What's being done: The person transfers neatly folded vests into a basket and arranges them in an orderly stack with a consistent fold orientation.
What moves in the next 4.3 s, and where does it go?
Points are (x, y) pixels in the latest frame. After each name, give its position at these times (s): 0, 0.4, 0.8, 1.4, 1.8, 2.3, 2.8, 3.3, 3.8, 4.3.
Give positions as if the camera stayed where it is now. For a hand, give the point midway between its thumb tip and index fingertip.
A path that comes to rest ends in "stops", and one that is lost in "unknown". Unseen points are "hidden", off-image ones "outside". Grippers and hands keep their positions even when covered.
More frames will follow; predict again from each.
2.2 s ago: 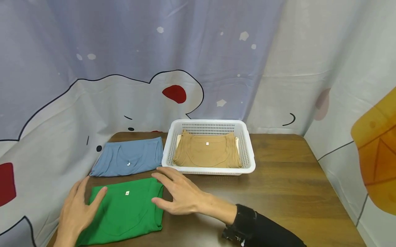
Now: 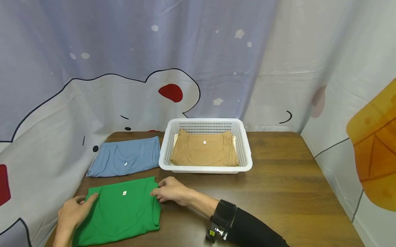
folded green vest: (119, 211) (119, 210) (118, 211) (118, 213) (118, 213) (122, 209) (128, 200) (135, 192) (143, 184) (149, 175)
right hand: (153, 189) (151, 189) (148, 193) (146, 199) (149, 199) (154, 193) (160, 187) (164, 179) (171, 170) (178, 162)

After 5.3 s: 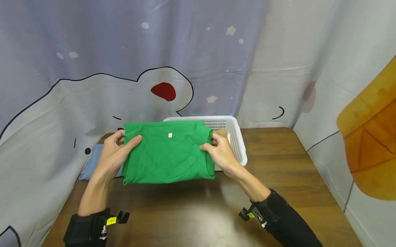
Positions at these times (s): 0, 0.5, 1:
folded green vest: hidden (178, 145) (183, 139)

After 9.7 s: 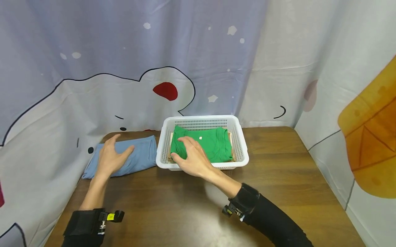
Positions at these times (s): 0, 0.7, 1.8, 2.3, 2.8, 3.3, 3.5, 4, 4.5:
left hand: (127, 139) (103, 150) (94, 158) (97, 160) (99, 161) (101, 159) (100, 159) (98, 160) (94, 162)
right hand: (174, 146) (146, 158) (134, 168) (139, 165) (140, 162) (141, 161) (142, 161) (143, 158) (147, 156)

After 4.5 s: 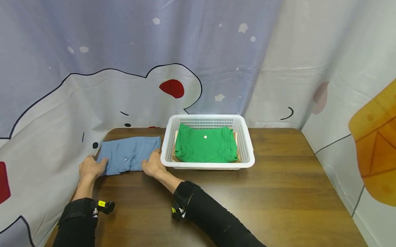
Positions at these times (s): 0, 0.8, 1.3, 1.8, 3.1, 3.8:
folded light blue vest: (129, 155) (127, 158) (124, 162) (120, 164) (115, 159) (144, 148)
left hand: (99, 157) (99, 162) (99, 163) (96, 160) (85, 154) (110, 142)

